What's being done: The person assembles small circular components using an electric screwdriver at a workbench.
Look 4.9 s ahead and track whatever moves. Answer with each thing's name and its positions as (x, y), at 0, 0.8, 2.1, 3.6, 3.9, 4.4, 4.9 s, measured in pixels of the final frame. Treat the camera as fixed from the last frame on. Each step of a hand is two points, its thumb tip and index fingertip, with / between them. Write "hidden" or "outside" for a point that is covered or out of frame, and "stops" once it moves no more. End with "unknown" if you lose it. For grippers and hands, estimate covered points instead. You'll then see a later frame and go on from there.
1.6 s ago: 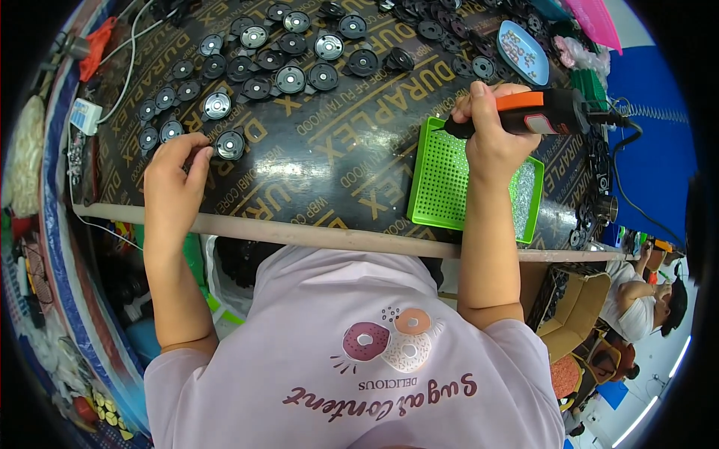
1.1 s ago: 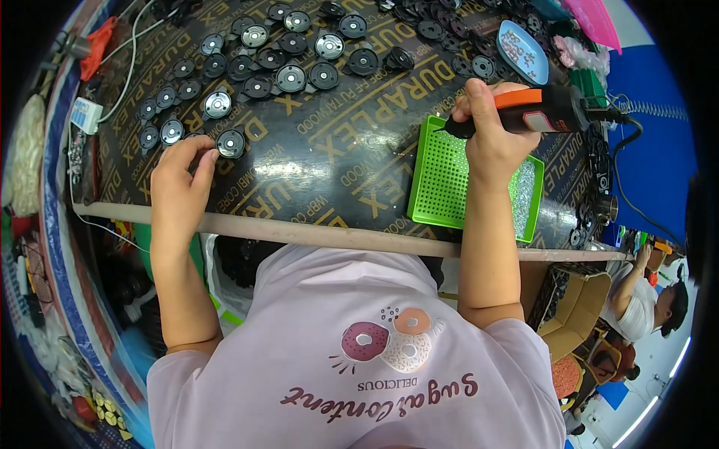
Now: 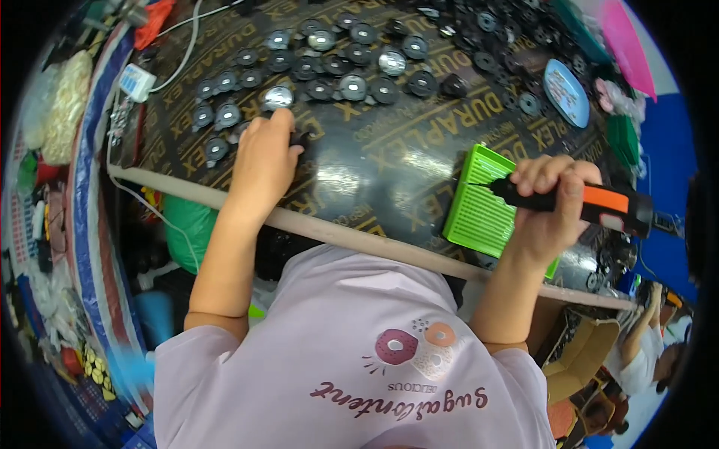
black and orange electric screwdriver: (575, 200) (532, 174) (566, 162) (546, 192) (541, 194) (551, 211) (569, 167)
round black disc component: (294, 139) (421, 184) (430, 193) (435, 192) (435, 193) stops
left hand: (298, 147)/(290, 128) (426, 189)/(433, 164) (432, 191)/(431, 168) (440, 191)/(445, 179) (440, 190)/(444, 180) (438, 192)/(444, 181) (432, 192)/(433, 175)
right hand: (572, 179)/(571, 176) (462, 148)/(497, 145) (528, 128)/(541, 138) (487, 164)/(518, 162) (486, 165)/(508, 169) (498, 188)/(526, 181) (535, 134)/(547, 143)

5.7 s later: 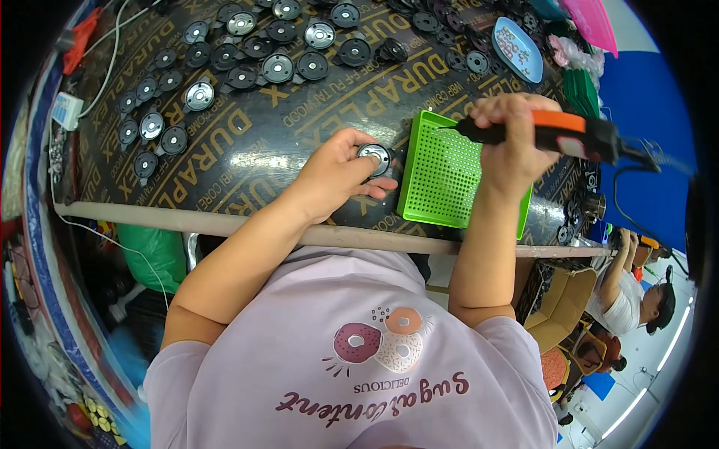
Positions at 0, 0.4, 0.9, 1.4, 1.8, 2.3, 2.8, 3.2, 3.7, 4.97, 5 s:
black and orange electric screwdriver: (541, 132) (520, 153) (499, 162) (523, 178) (528, 127) (526, 121) (559, 168) (533, 169) (489, 149) (529, 122) (528, 122)
round black disc component: (373, 161) (375, 158) (375, 160) (372, 162) (242, 270) hidden hidden hidden hidden hidden hidden
round black disc component: (392, 52) (392, 52) (392, 52) (392, 52) (392, 52) (392, 52) (416, 55) (371, 159) stops
left hand: (377, 160)/(379, 148) (380, 158)/(380, 146) (381, 160)/(380, 148) (378, 163)/(378, 150) (236, 276)/(246, 270) (312, 157)/(316, 148) (413, 67)/(406, 43) (379, 161)/(382, 142) (379, 160)/(382, 144) stops
right hand: (507, 99)/(524, 104) (466, 124)/(495, 119) (414, 138)/(451, 130) (441, 154)/(484, 142) (479, 93)/(493, 104) (477, 93)/(493, 104) (531, 132)/(548, 138) (490, 134)/(514, 135) (407, 126)/(447, 119) (485, 89)/(492, 101) (485, 89)/(492, 101)

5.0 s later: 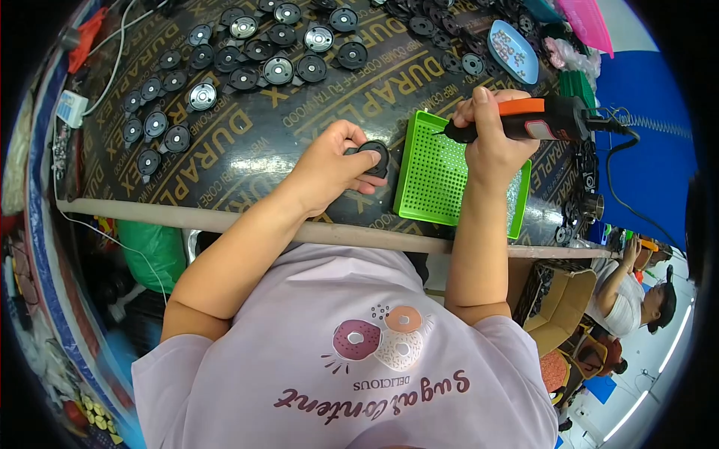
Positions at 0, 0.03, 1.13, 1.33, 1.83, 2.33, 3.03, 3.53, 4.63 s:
black and orange electric screwdriver: (520, 120) (520, 120) (511, 138) (496, 134) (485, 139) (485, 145) (528, 123) (521, 120) (485, 158)
left hand: (377, 157)/(373, 143) (377, 156)/(374, 142) (381, 157)/(384, 147) (381, 156)/(384, 147) (382, 157)/(385, 149) (381, 159)/(385, 152) (378, 162)/(375, 149) (378, 160)/(379, 147) (378, 159)/(385, 150)
right hand: (476, 89)/(484, 100) (476, 89)/(484, 100) (470, 108)/(490, 106) (437, 107)/(466, 103) (408, 116)/(444, 111) (409, 134)/(448, 124) (484, 92)/(503, 100) (479, 90)/(496, 97) (403, 141)/(441, 131)

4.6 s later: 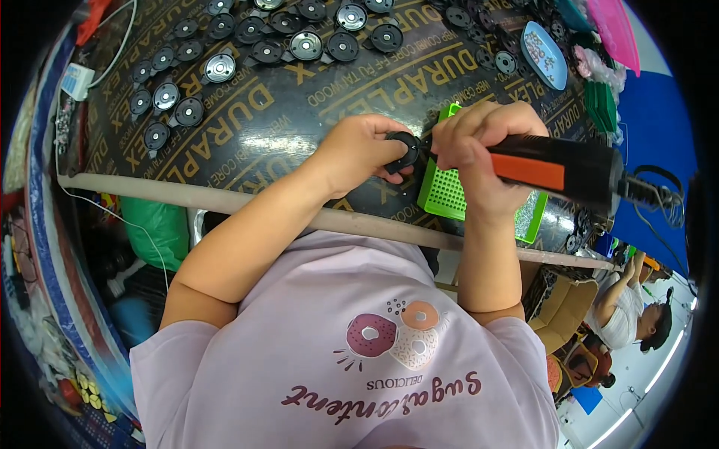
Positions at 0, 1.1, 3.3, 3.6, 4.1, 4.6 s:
black and orange electric screwdriver: (528, 165) (560, 132) (509, 164) (511, 173) (567, 136) (560, 133)
round black disc component: (402, 149) (239, 253) hidden hidden hidden hidden
round black disc component: (386, 38) (386, 38) (395, 159) (395, 160) (399, 165) (398, 157)
left hand: (406, 148)/(412, 140) (226, 256)/(235, 252) (398, 160)/(408, 141) (398, 160)/(409, 143) (400, 162)/(397, 142) (403, 154)/(406, 141)
right hand: (446, 136)/(487, 130) (526, 98)/(538, 110) (433, 139)/(459, 136) (429, 161)/(463, 144) (534, 98)/(545, 110) (520, 98)/(532, 109)

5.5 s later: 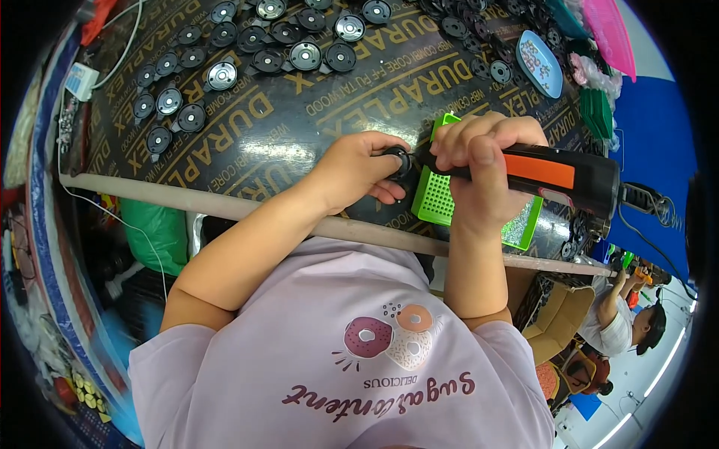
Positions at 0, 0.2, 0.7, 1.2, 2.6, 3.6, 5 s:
black and orange electric screwdriver: (528, 171) (521, 170) (508, 180) (566, 151) (526, 180) (546, 198) (563, 156)
round black disc component: (394, 162) (393, 162) (393, 166) (394, 170) (395, 167) (387, 175) hidden
right hand: (457, 138)/(494, 137) (446, 139)/(485, 137) (436, 152)/(463, 147) (537, 112)/(553, 123) (461, 151)/(494, 149) (508, 230)/(518, 179) (532, 119)/(548, 129)

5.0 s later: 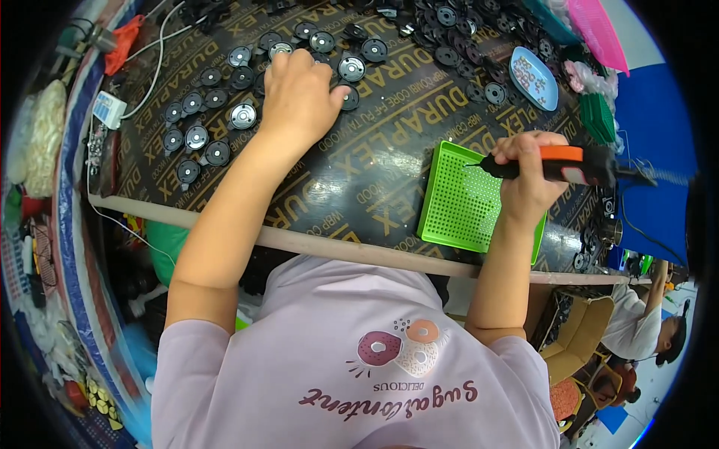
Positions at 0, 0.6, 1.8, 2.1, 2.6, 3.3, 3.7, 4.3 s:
black and orange electric screwdriver: (550, 165) (545, 195) (483, 203) (559, 164) (546, 151) (554, 177) (517, 186) (500, 196)
round black disc component: (346, 98) (388, 179) (395, 197) (395, 195) (399, 189) stops
left hand: (339, 90)/(325, 77) (393, 179)/(388, 165) (404, 195)/(405, 186) (399, 197)/(400, 182) (406, 192)/(407, 175) (408, 190)/(411, 179) stops
right hand: (517, 134)/(534, 141) (532, 170)/(539, 167) (410, 203)/(439, 184) (525, 130)/(542, 139) (510, 122)/(518, 132) (541, 148)/(547, 151) (456, 162)/(486, 160) (433, 179)/(461, 170)

